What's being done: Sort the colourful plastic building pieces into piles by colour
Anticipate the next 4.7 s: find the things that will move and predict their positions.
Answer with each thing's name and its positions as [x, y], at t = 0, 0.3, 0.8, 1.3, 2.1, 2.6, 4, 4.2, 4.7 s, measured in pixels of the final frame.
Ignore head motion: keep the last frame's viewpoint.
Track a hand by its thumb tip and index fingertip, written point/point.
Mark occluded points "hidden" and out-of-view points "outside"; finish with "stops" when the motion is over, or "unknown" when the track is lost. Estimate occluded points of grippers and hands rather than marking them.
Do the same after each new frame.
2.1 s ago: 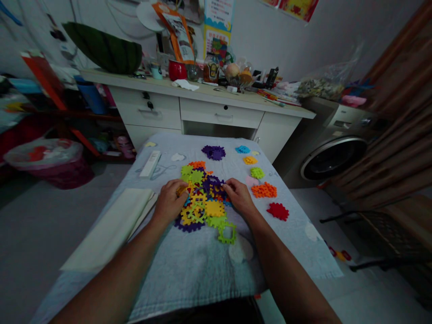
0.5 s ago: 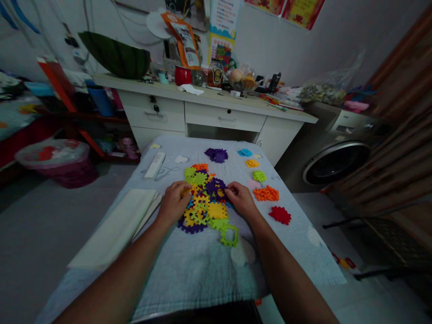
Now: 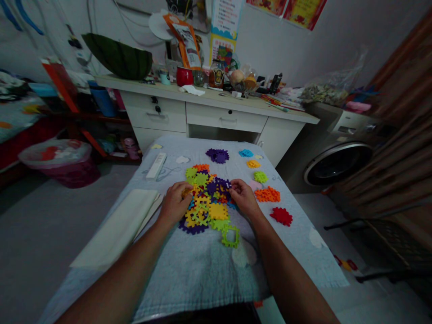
purple square frame piece: [224, 187] [229, 177] [230, 158] [223, 158] hidden hidden hidden hidden hidden
purple toothed piece: hidden [221, 186] [221, 186] [221, 186] [220, 184] [222, 184] [212, 152] [211, 153] hidden
left hand: [190, 194]/[193, 189] [191, 193]/[193, 189] [191, 194]/[194, 189] [191, 194]/[194, 187] [193, 194]/[193, 184] [193, 195]/[194, 185] [193, 194]/[194, 184] [193, 194]/[193, 184] [193, 193]/[190, 180]
right hand: [230, 191]/[229, 185] [235, 181]/[238, 179] [233, 158]/[237, 159] [226, 158]/[229, 159] [223, 185]/[220, 182] [223, 186]/[219, 184] [217, 151]/[213, 149] [217, 155]/[213, 153] [204, 169]/[199, 168]

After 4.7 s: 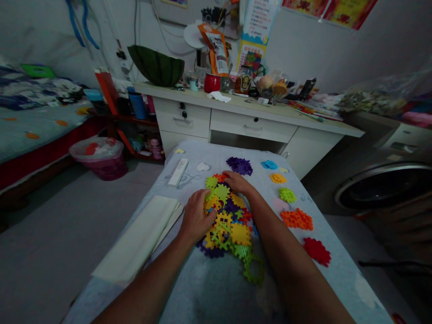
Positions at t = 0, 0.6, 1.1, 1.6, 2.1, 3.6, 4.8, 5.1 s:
orange toothed piece: [221, 178] [227, 182] [244, 176] [293, 204] [302, 216] hidden hidden hidden
purple toothed frame piece: [257, 216] [257, 216] [257, 216] [257, 216] [257, 216] [261, 208] [264, 202] [264, 201]
left hand: [213, 208]/[211, 192] [213, 209]/[213, 193] [213, 209]/[214, 195] [214, 208]/[214, 197] [213, 206]/[212, 198] [218, 207]/[222, 198] [226, 185]/[222, 189] [229, 199]/[227, 197]
right hand: [225, 180]/[220, 178] [230, 184]/[230, 180] [247, 173]/[248, 171] [295, 202]/[293, 197] [305, 212]/[303, 211] [259, 212]/[256, 205] [263, 205]/[262, 197] [263, 207]/[262, 196]

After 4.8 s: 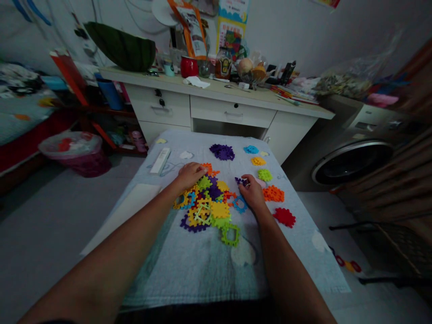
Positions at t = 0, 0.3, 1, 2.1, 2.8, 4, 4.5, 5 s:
purple toothed frame piece: [242, 182] [242, 181] [231, 167] [220, 153] hidden hidden hidden hidden
orange square frame piece: [207, 167] [207, 167] [207, 167] [207, 167] [210, 166] [230, 170] [280, 185] [273, 191]
left hand: [206, 170]/[204, 174] [209, 181]/[208, 181] [198, 181]/[197, 178] stops
right hand: [241, 185]/[240, 178] [241, 186]/[241, 177] [237, 172]/[237, 170] [223, 160]/[219, 156] [214, 169]/[211, 164] [230, 178]/[229, 168] [280, 190]/[277, 183] [270, 186]/[272, 181]

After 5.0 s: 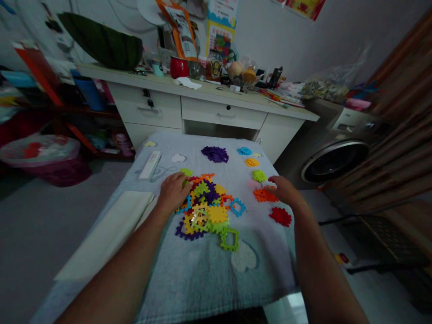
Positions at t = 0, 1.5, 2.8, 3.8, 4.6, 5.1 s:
orange toothed piece: [208, 176] [219, 168] hidden hidden hidden hidden
orange toothed frame piece: hidden hidden hidden [209, 178] [216, 167] [256, 191]
right hand: [266, 187]/[267, 181] [225, 171]/[223, 175] [222, 180]/[216, 180] [213, 176]/[211, 175] [220, 167]/[217, 163] [258, 184]/[253, 184]

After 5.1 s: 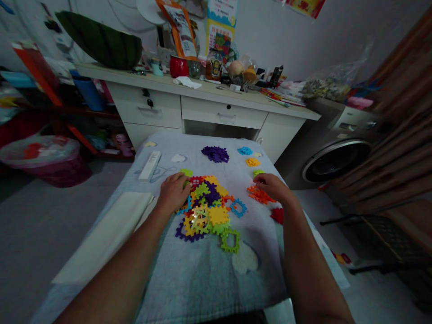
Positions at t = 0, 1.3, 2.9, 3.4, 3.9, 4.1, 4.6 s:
blue square frame piece: [238, 208] [238, 207] [245, 149] stops
right hand: [259, 184]/[254, 185] [241, 202]/[236, 201] [252, 148]/[250, 146] [246, 153]/[244, 148] [241, 153]/[237, 148] [224, 169]/[220, 165] [214, 182]/[208, 177]

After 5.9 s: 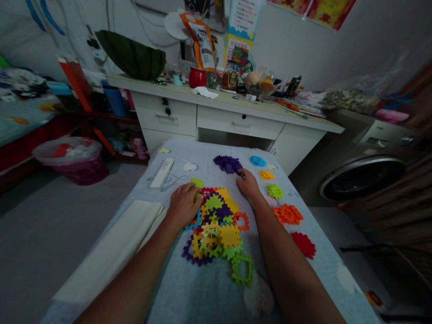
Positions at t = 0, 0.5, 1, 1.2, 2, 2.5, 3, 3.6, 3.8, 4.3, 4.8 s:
yellow solid square piece: [223, 193] [223, 193] [225, 191] [225, 191] [233, 189] [238, 188] [238, 189] stops
right hand: [239, 179]/[237, 171] [221, 192]/[218, 190] [228, 193]/[223, 190] [228, 192]/[224, 188] [238, 184]/[237, 183] [243, 183]/[240, 183] [245, 184]/[241, 184] stops

